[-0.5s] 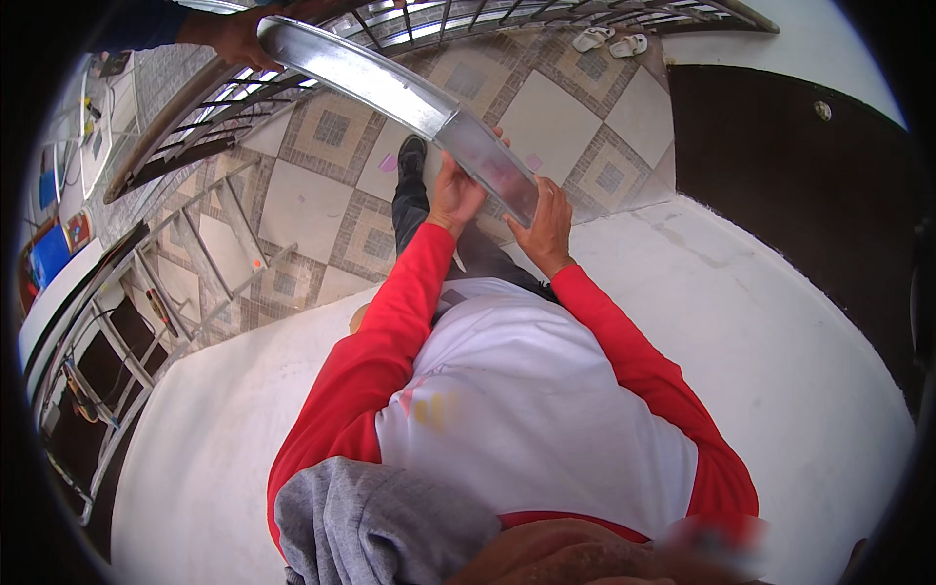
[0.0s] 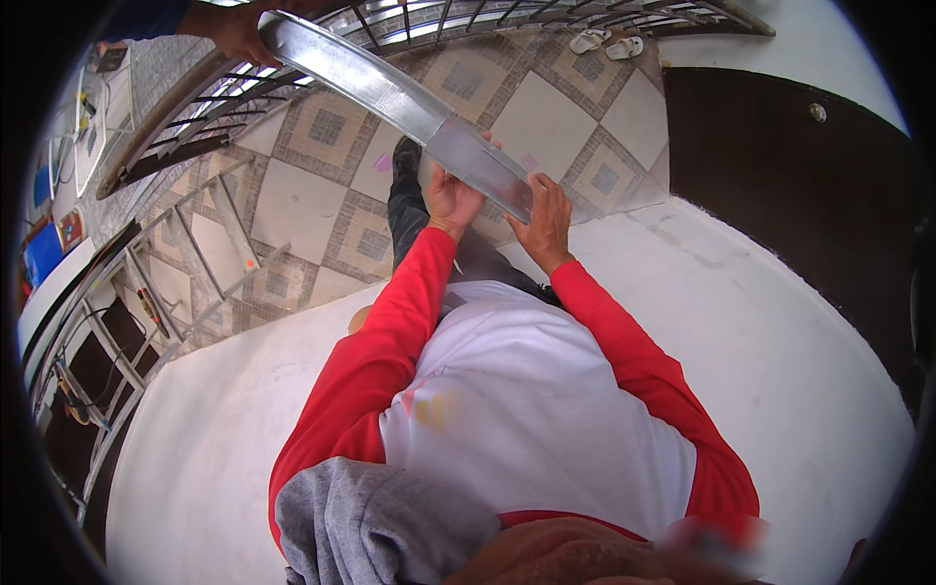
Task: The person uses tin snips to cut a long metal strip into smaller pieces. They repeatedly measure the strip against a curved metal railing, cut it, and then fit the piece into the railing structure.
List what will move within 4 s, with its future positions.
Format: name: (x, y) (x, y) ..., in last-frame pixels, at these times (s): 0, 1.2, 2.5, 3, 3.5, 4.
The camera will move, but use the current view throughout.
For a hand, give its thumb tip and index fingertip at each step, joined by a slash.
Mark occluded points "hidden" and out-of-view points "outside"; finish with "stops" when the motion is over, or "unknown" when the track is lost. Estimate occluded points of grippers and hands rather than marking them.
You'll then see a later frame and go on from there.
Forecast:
left hand: (429, 161)/(465, 128) (450, 145)/(478, 124) unknown
right hand: (505, 218)/(532, 177) (517, 205)/(541, 158) (510, 212)/(536, 163) (508, 209)/(534, 164) (500, 212)/(527, 165) (498, 208)/(524, 161)

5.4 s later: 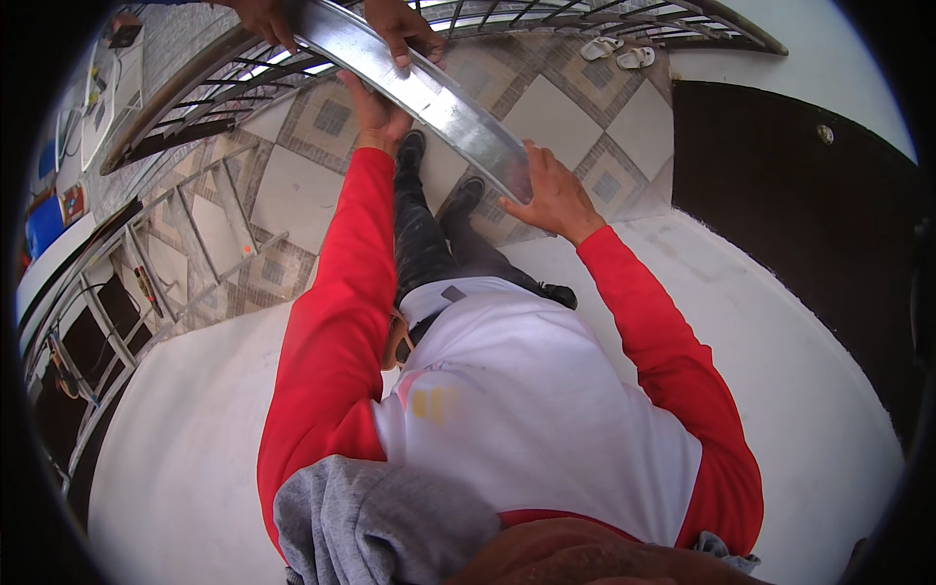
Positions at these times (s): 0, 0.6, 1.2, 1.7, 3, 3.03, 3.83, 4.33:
long shiny metal channel strip: (421, 91) (410, 93) (404, 90) (399, 72) (405, 69) (405, 69) (406, 58) (419, 67)
left hand: (336, 74)/(391, 49) (340, 65)/(400, 45) (355, 63)/(401, 51) (342, 67)/(395, 41) (343, 59)/(406, 40) (341, 61)/(406, 40) (400, 72)/(407, 64) (341, 59)/(403, 28)
right hand: (507, 199)/(528, 143) (485, 198)/(511, 144) (475, 190)/(501, 135) (469, 173)/(495, 117) (473, 177)/(498, 127) (473, 176)/(498, 127) (473, 169)/(504, 90) (475, 165)/(488, 87)

